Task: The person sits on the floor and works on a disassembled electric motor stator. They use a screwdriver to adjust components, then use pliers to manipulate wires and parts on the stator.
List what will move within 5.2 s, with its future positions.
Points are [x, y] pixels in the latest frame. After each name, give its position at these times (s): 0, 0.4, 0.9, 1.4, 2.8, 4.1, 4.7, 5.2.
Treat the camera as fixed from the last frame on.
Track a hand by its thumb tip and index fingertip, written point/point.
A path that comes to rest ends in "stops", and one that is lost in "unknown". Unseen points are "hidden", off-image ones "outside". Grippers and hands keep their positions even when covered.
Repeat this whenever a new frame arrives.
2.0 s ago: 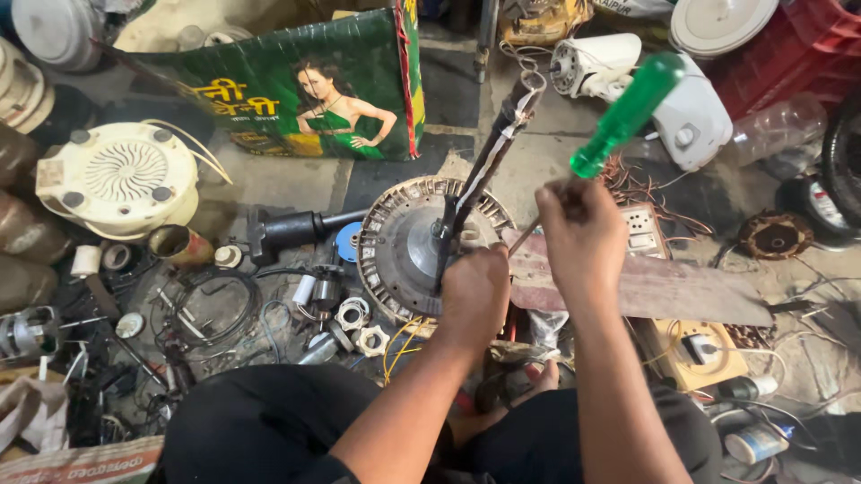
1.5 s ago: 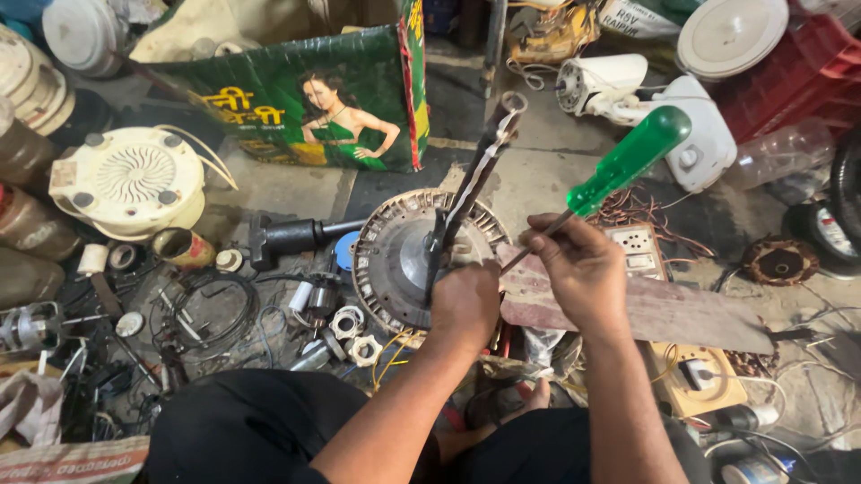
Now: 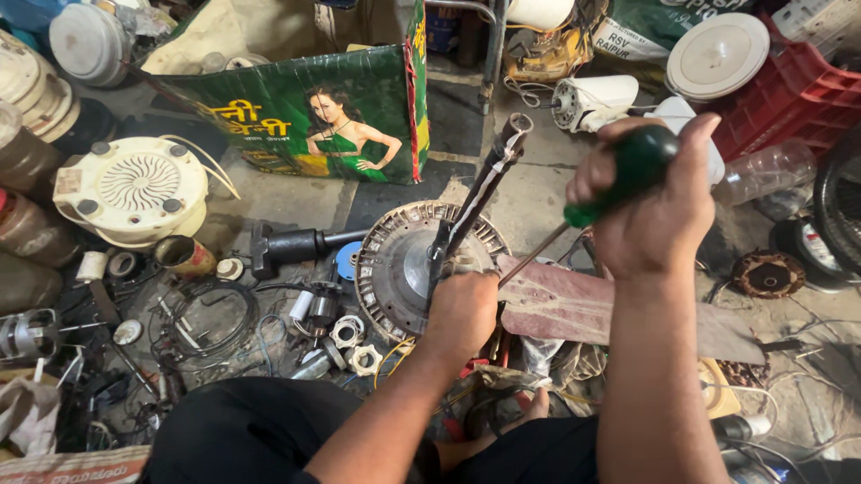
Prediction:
green-handled screwdriver: [579, 215] [580, 223] [535, 437] [553, 436] stops
dusty maroon fan blade: [612, 308] [608, 310] [638, 317] [644, 325] [631, 300] [643, 333] stops
left hand: [487, 293]/[489, 297] [487, 295]/[488, 297] [489, 296]/[492, 294] [490, 294]/[492, 292] [499, 333]/[511, 341] [519, 308]/[523, 325] stops
right hand: [729, 131]/[621, 149] [742, 142]/[643, 164] [556, 332]/[543, 346] [530, 294]/[530, 281] [497, 266]/[502, 260] [491, 272]/[504, 268] [490, 274]/[498, 268] [487, 273]/[492, 264]

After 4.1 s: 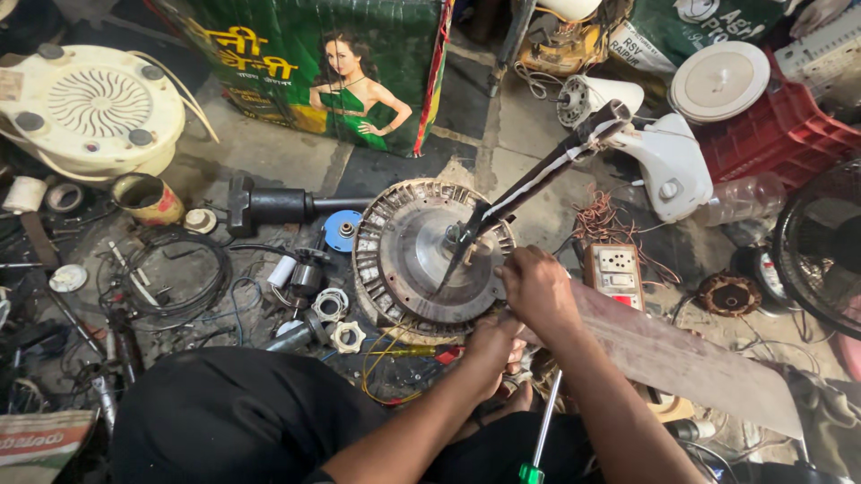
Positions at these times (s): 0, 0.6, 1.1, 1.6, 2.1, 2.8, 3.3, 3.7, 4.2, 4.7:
dusty maroon fan blade: [650, 352] [657, 357] [655, 355] [655, 354] [651, 355] [650, 356] [659, 356] [661, 363] [646, 367] [627, 356]
ceiling fan motor with downrod: [435, 251] [434, 255] [433, 255] [434, 255] [432, 255] [434, 255] [436, 254] [435, 256] [431, 270] [431, 270]
left hand: [522, 312]/[524, 329] [521, 316]/[520, 329] [520, 316]/[524, 327] [521, 317]/[523, 327] [520, 316]/[522, 328] [522, 316]/[521, 328] [525, 321]/[523, 332] [532, 325]/[532, 338] [534, 342]/[531, 338] [540, 336]/[549, 342]
right hand: [501, 272]/[515, 269] [500, 274]/[509, 269] [499, 273]/[505, 264] [504, 277]/[496, 264] [500, 274]/[502, 266] [501, 278]/[502, 269] [549, 264]/[552, 259] [525, 283]/[528, 271] [531, 295]/[533, 282] [582, 311]/[590, 310]

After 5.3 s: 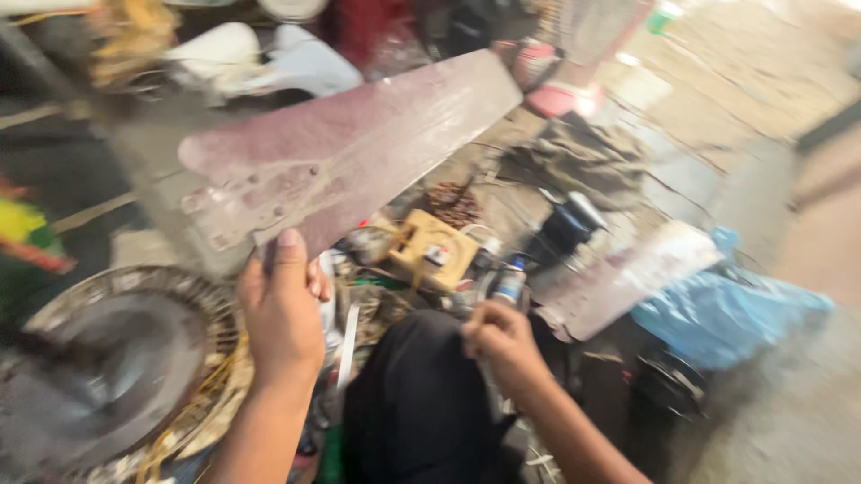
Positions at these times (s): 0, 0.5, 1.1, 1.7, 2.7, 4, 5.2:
dusty maroon fan blade: [357, 155] [663, 284] [612, 289] [612, 289] hidden hidden hidden
ceiling fan motor with downrod: [108, 376] [108, 376] [108, 376] [108, 376] [108, 376] [113, 313] [96, 318]
left hand: [294, 239]/[309, 265] [562, 320]/[567, 332] [594, 327]/[586, 337] [413, 327]/[416, 326] [188, 360]/[172, 335] [155, 357]/[149, 345] [91, 358]/[139, 322]
right hand: [469, 329]/[476, 334] [506, 351]/[513, 346] [516, 367]/[520, 359] [425, 329]/[430, 330] [249, 302]/[253, 289] [203, 269]/[222, 254] [201, 267]/[226, 267]

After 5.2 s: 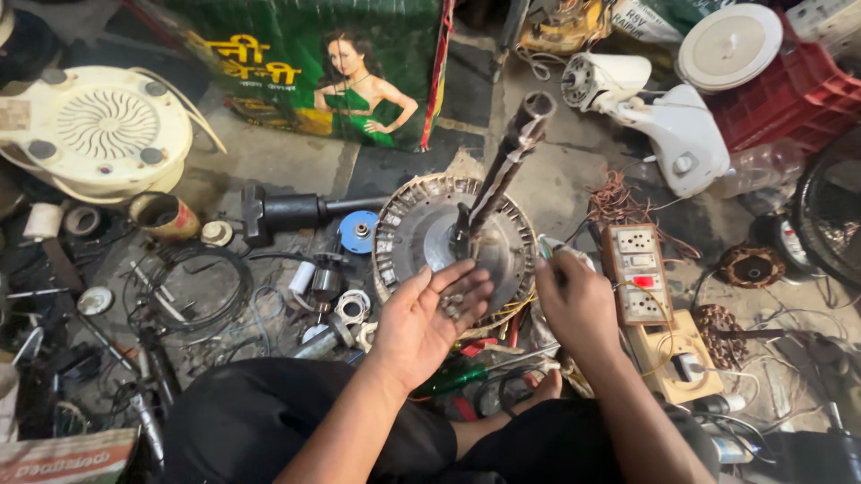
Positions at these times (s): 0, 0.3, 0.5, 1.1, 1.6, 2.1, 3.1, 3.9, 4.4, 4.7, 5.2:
handful of small screws: [452, 304] [461, 308] [465, 312] [465, 316] hidden hidden hidden hidden hidden hidden hidden
left hand: [426, 270]/[469, 268] [425, 269]/[477, 265] [427, 270]/[479, 267] [437, 275]/[484, 273] [474, 298]/[497, 293] [496, 326]/[496, 328] [471, 312]/[476, 311] [410, 269]/[414, 283] stops
right hand: [536, 261]/[544, 270] [492, 318]/[497, 293] [482, 317]/[482, 300] [507, 303]/[510, 290] [509, 306]/[511, 296] [513, 340]/[513, 328] [507, 338]/[512, 320] [451, 305]/[450, 295] [449, 301]/[457, 297] [439, 299]/[460, 298] [444, 305]/[451, 296]

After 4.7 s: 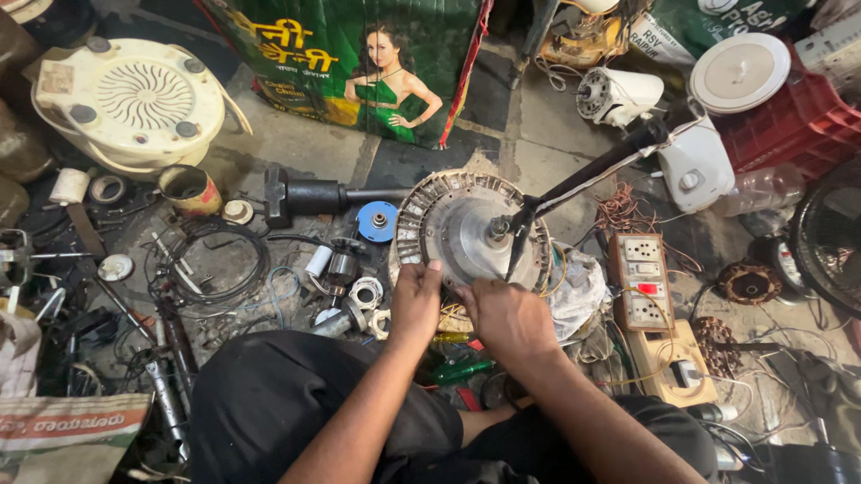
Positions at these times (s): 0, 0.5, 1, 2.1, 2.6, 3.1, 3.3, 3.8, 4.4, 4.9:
right hand: [463, 291]/[482, 292] [467, 298]/[474, 289] [475, 305]/[469, 291] [476, 304]/[470, 288] [480, 302]/[474, 287] [470, 299]/[479, 293] [465, 291]/[477, 288] [466, 290]/[482, 294] [473, 302]/[478, 292] [470, 300]/[478, 289]

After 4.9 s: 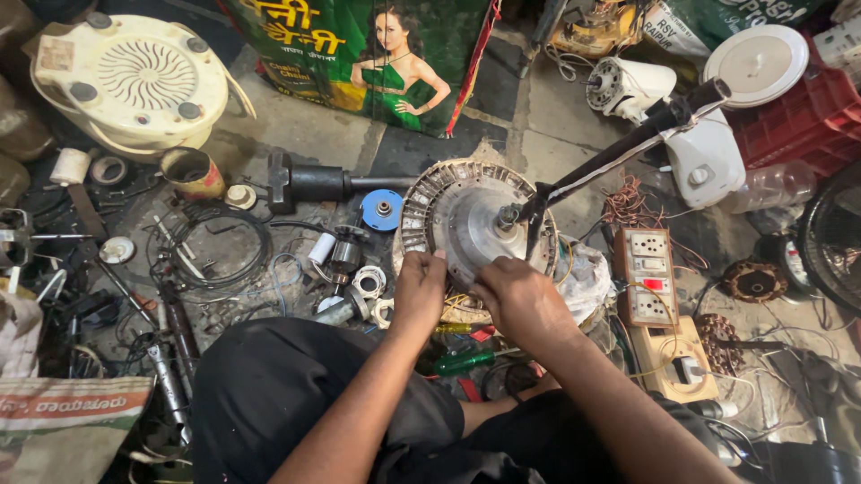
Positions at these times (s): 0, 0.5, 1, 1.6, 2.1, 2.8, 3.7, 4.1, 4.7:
left hand: [440, 253]/[438, 266] [441, 253]/[438, 267] [443, 252]/[439, 264] [442, 249]/[440, 263] [434, 249]/[439, 266] [422, 252]/[437, 259] [423, 253]/[438, 263] [422, 255]/[439, 267] [426, 300]/[442, 293]
right hand: [476, 290]/[484, 280] [474, 283]/[475, 271] [457, 275]/[458, 262] [452, 275]/[466, 266] [453, 274]/[461, 262] [445, 264]/[466, 257] [450, 268]/[465, 258] [468, 267]/[470, 258] [491, 311]/[498, 302]

